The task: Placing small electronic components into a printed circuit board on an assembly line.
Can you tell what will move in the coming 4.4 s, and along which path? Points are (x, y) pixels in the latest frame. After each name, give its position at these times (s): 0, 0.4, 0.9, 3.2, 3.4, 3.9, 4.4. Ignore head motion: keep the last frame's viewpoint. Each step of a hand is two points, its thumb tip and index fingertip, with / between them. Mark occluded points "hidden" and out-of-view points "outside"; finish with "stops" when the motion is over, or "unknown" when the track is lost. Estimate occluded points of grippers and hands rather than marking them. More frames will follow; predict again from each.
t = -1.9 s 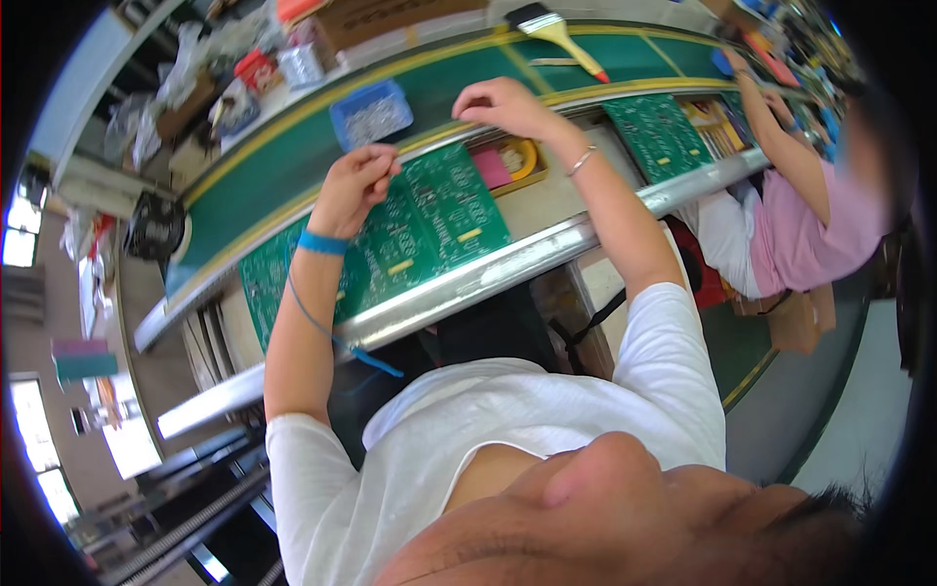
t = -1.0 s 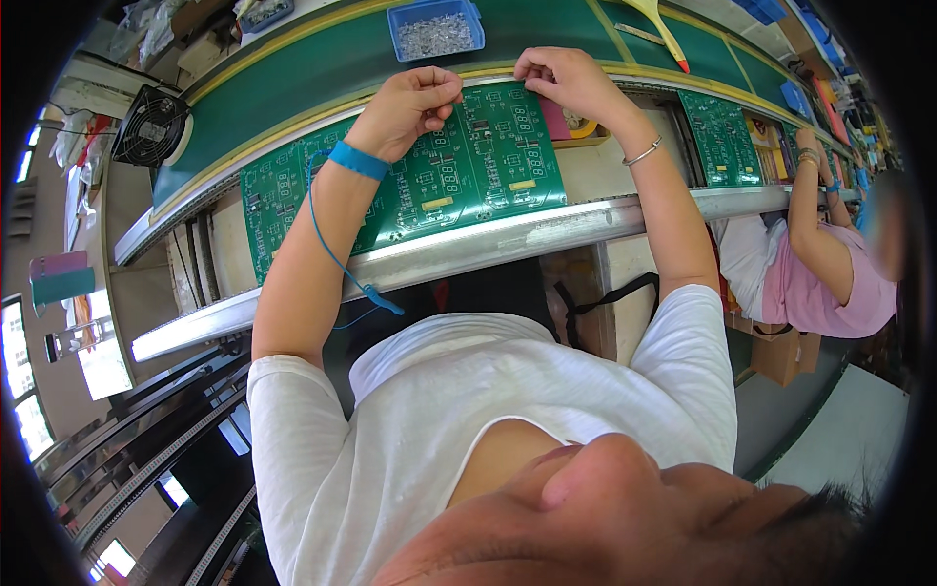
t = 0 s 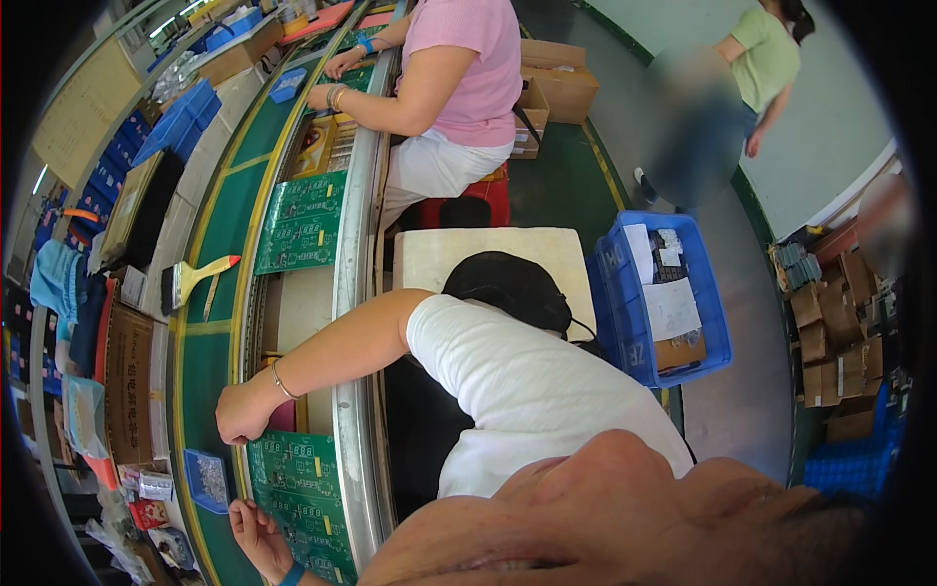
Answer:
left hand: (246, 507)/(249, 509) (248, 499)/(250, 498) (249, 491)/(250, 487) (255, 483)/(252, 483) (255, 485)/(251, 485) (254, 493)/(252, 491) (250, 494)/(249, 494)
right hand: (247, 438)/(245, 444) (247, 438)/(246, 441) (252, 425)/(247, 426) (200, 480)/(197, 473) (198, 482)/(199, 473) (195, 475)/(191, 481) (213, 463)/(205, 463)

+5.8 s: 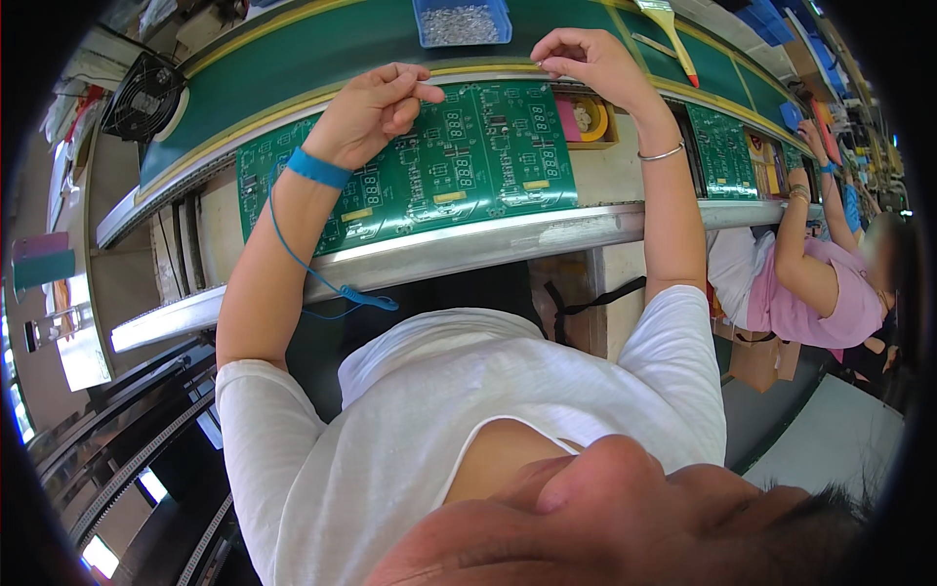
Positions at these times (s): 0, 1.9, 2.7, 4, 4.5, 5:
left hand: (409, 69)/(431, 75) (431, 78)/(435, 80) (439, 101)/(423, 98) (435, 102)/(428, 97) (399, 70)/(421, 69) (405, 71)/(425, 74)
right hand: (543, 64)/(537, 61) (468, 28)/(470, 26) (527, 37)/(524, 27) (528, 69)/(526, 62) (525, 89)/(523, 81) (524, 93)/(518, 84)

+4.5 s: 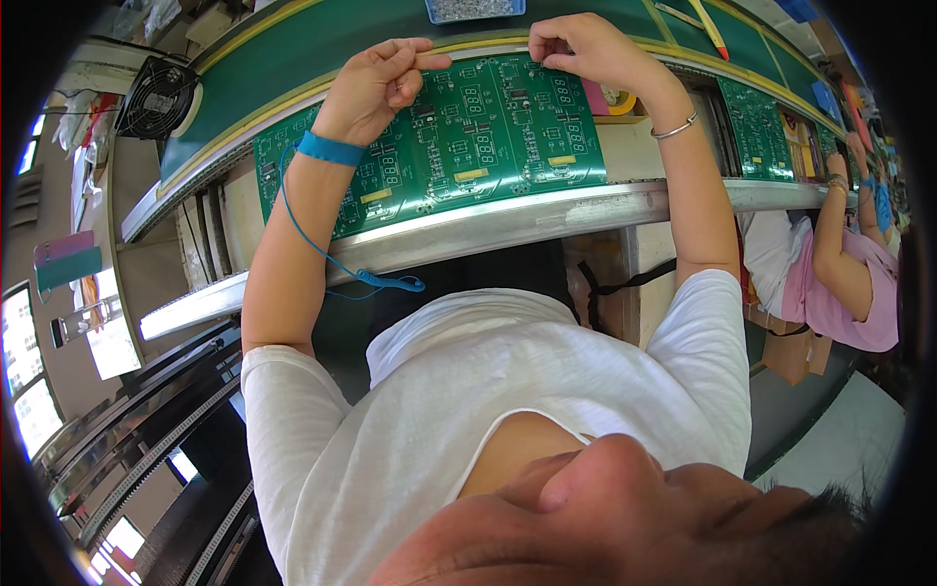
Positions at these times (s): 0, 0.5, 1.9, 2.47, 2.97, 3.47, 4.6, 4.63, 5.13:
green printed circuit board panel: (432, 141) (432, 141) (432, 141) (432, 141) (432, 141) (432, 141) (432, 141) (432, 141) (463, 133)
left hand: (410, 48)/(434, 46) (416, 49)/(437, 50) (436, 80)/(432, 78) (436, 81)/(432, 81) (437, 75)/(436, 67) (450, 74)/(448, 65) (452, 55)/(449, 51) (449, 54)/(446, 51) (353, 130)/(343, 114)
right hand: (545, 61)/(542, 53) (544, 66)/(537, 56) (545, 50)/(543, 42) (545, 51)/(544, 43) (510, 175)/(474, 143) (291, 72)/(292, 38) (264, 414)/(202, 365) (292, 400)/(238, 343) (555, 298)/(584, 233)

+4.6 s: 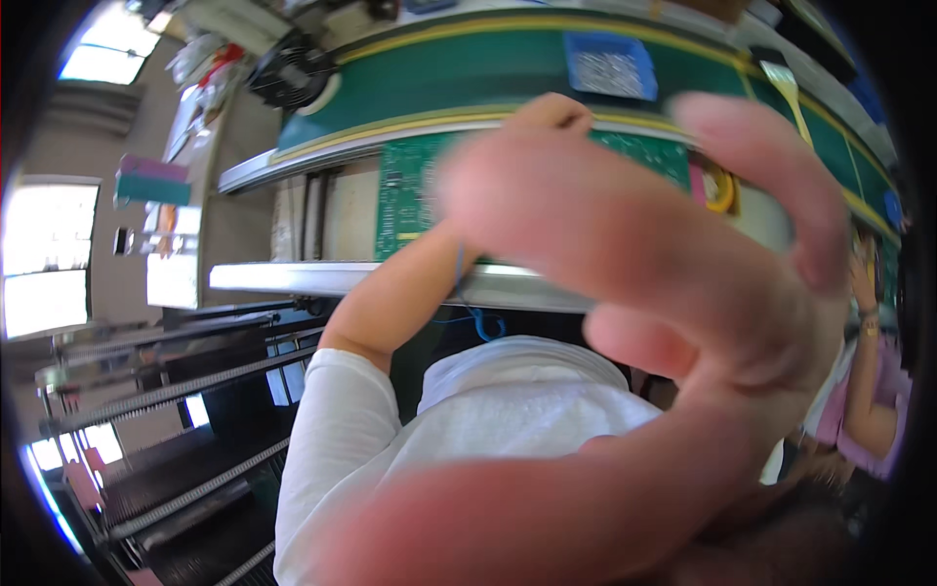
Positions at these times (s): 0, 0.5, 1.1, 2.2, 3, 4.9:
green printed circuit board panel: (530, 202) (574, 201) (622, 202) (680, 213) stops
left hand: (587, 123)/(584, 119) (487, 167)/(480, 149) (510, 231)/(496, 193) (597, 129)/(608, 115) (597, 126)/(611, 134) (601, 123)/(603, 123)
right hand: (466, 386)/(476, 324) (664, 358)/(699, 313) (751, 339)/(772, 314) (595, 66)/(587, 57) (681, 107)/(676, 99) (665, 103)/(670, 96)

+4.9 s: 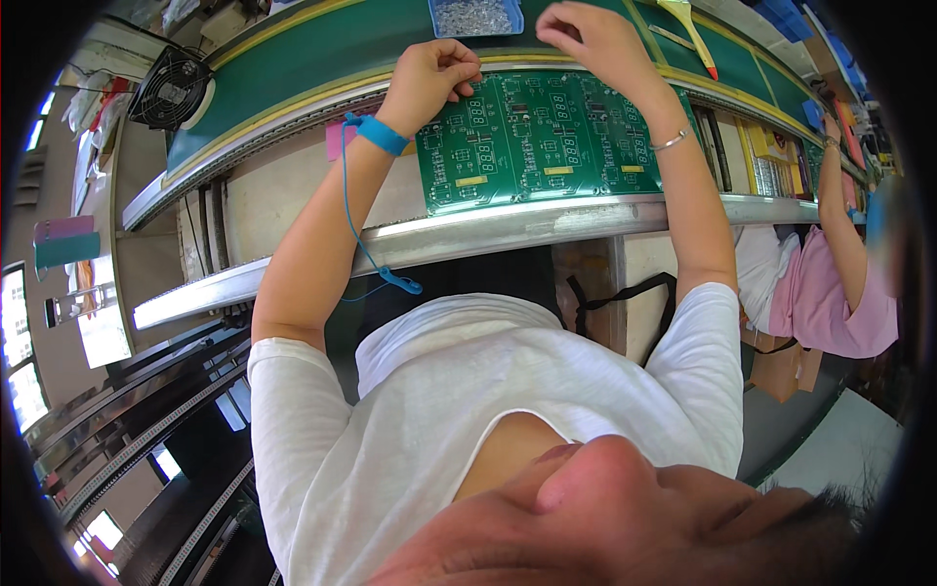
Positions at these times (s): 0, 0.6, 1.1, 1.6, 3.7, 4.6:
right hand: (542, 37)/(547, 30) (482, 5)/(483, 7) outside (550, 49)/(552, 45) (540, 86)/(536, 80) (481, 13)/(479, 11)

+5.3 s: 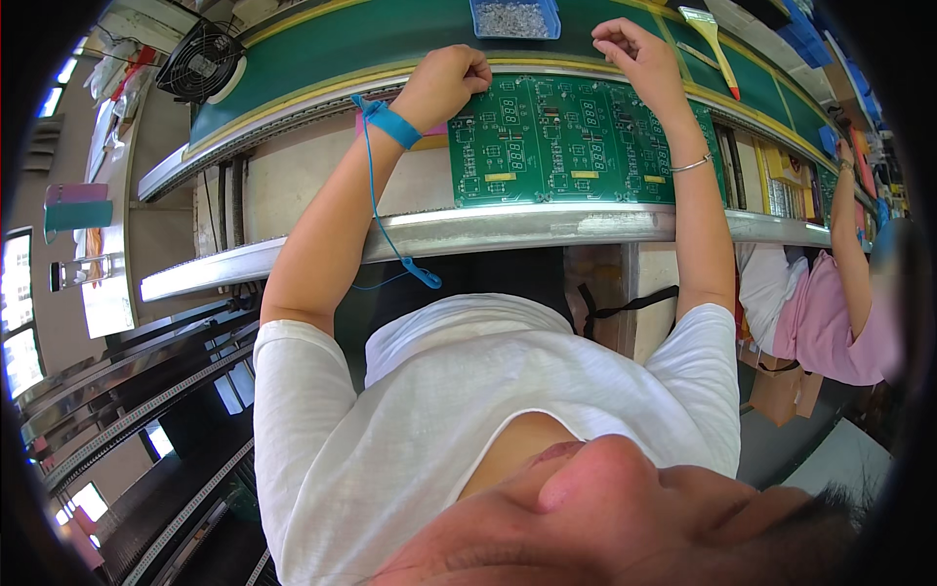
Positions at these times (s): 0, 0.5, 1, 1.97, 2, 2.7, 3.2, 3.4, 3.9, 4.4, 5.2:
left hand: (483, 86)/(481, 81) (488, 88)/(487, 84) (487, 88)/(488, 81) (485, 90)/(487, 83) (487, 90)/(488, 84) (480, 74)/(492, 67) (481, 61)/(489, 68) (485, 65)/(491, 70) (486, 67)/(493, 72) (486, 73)/(488, 74) (476, 89)/(477, 84)
right hand: (602, 44)/(596, 34) (603, 47)/(592, 36) (594, 56)/(592, 50) (587, 66)/(583, 62) (587, 66)/(584, 62) (581, 83)/(579, 76) (577, 91)/(575, 86) (579, 90)/(577, 86) (574, 92)/(570, 87) (578, 88)/(573, 77) (579, 85)/(572, 76)

